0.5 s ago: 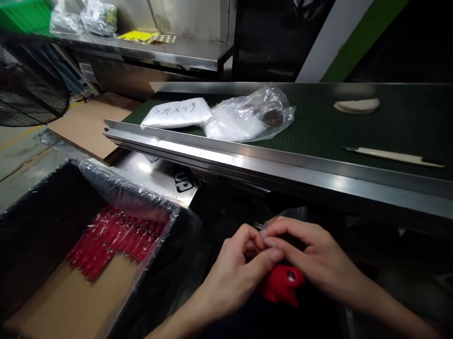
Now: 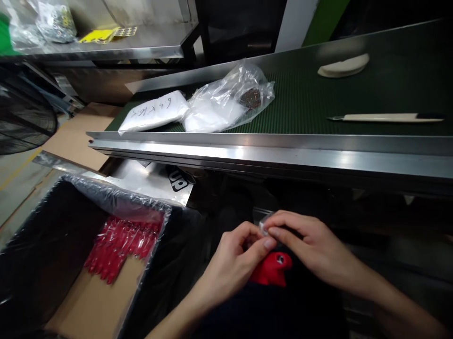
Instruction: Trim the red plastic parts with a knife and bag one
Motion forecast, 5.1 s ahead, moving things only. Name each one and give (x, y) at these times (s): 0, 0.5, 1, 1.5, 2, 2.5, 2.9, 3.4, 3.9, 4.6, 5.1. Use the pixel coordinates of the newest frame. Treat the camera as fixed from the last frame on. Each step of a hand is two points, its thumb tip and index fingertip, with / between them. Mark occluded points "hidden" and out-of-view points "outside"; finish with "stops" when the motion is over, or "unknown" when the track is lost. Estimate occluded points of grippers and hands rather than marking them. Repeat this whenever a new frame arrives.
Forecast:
red plastic part: (270, 269) (265, 233) (248, 218) (281, 226) (264, 231) (248, 225) (246, 218) (250, 216) (236, 225) (239, 223) (243, 219)
small clear plastic bag: (264, 221) (273, 215) (267, 206) (265, 222) (243, 209) (237, 230) (236, 224) (235, 223) (237, 209) (230, 209) (225, 214)
left hand: (270, 235)/(265, 247) (260, 214)/(261, 231) (251, 208)/(255, 211) (249, 204)/(252, 215) (236, 202)/(238, 216) (239, 213)/(235, 224) (235, 211)/(234, 219) (226, 209)/(227, 216) (226, 211)/(227, 217) (231, 226)/(230, 227) (240, 232)/(244, 239)
right hand: (272, 227)/(265, 231) (302, 222)/(297, 219) (282, 255)/(262, 242) (322, 273)/(311, 261) (320, 286)/(283, 264) (267, 239)/(259, 233) (255, 220)/(256, 223) (266, 234)/(261, 230) (251, 240)/(244, 236) (254, 240)/(249, 238) (267, 242)/(261, 231)

